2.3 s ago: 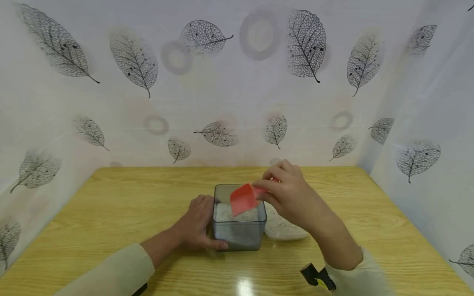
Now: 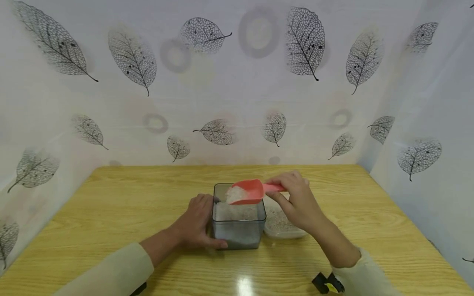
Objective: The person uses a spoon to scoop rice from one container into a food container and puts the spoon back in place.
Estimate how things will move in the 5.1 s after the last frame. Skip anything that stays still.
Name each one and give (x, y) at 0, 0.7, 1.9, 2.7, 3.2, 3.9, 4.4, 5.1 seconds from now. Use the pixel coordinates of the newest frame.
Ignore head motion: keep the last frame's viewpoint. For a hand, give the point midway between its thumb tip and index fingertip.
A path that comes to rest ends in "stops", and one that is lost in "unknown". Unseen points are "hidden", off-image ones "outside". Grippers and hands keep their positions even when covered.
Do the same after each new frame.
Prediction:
red plastic scoop: (249, 192) (290, 187) (294, 213) (258, 178) (244, 206) (235, 210) (232, 201) (257, 186)
right hand: (265, 190) (307, 186) (308, 210) (278, 174) (245, 199) (236, 209) (241, 196) (274, 182)

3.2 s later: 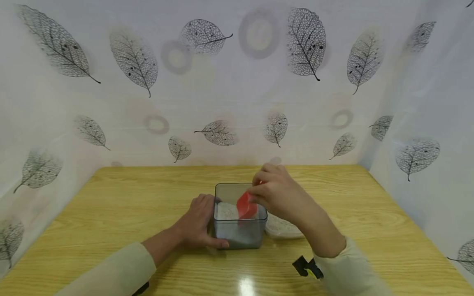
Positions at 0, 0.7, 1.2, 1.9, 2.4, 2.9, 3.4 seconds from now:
red plastic scoop: (247, 206) (237, 210) (234, 201) (259, 186) (295, 191) (305, 201) (299, 188)
right hand: (247, 199) (238, 209) (244, 196) (276, 182) (312, 187) (315, 200) (316, 188)

